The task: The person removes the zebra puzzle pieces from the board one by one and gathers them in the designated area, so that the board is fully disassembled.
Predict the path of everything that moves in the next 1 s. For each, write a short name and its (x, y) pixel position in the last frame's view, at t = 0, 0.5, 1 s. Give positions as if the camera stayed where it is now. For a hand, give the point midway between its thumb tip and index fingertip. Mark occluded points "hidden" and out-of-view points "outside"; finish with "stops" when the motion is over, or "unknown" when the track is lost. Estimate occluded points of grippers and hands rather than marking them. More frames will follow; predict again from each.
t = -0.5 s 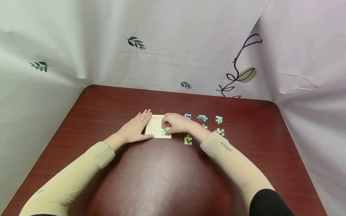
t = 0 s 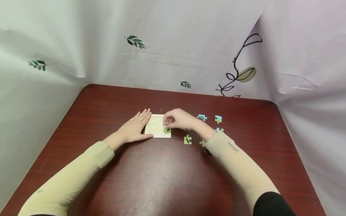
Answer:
green zebra puzzle piece: (167, 129) (192, 127) (217, 136)
right hand: (163, 128) (190, 126) (216, 136)

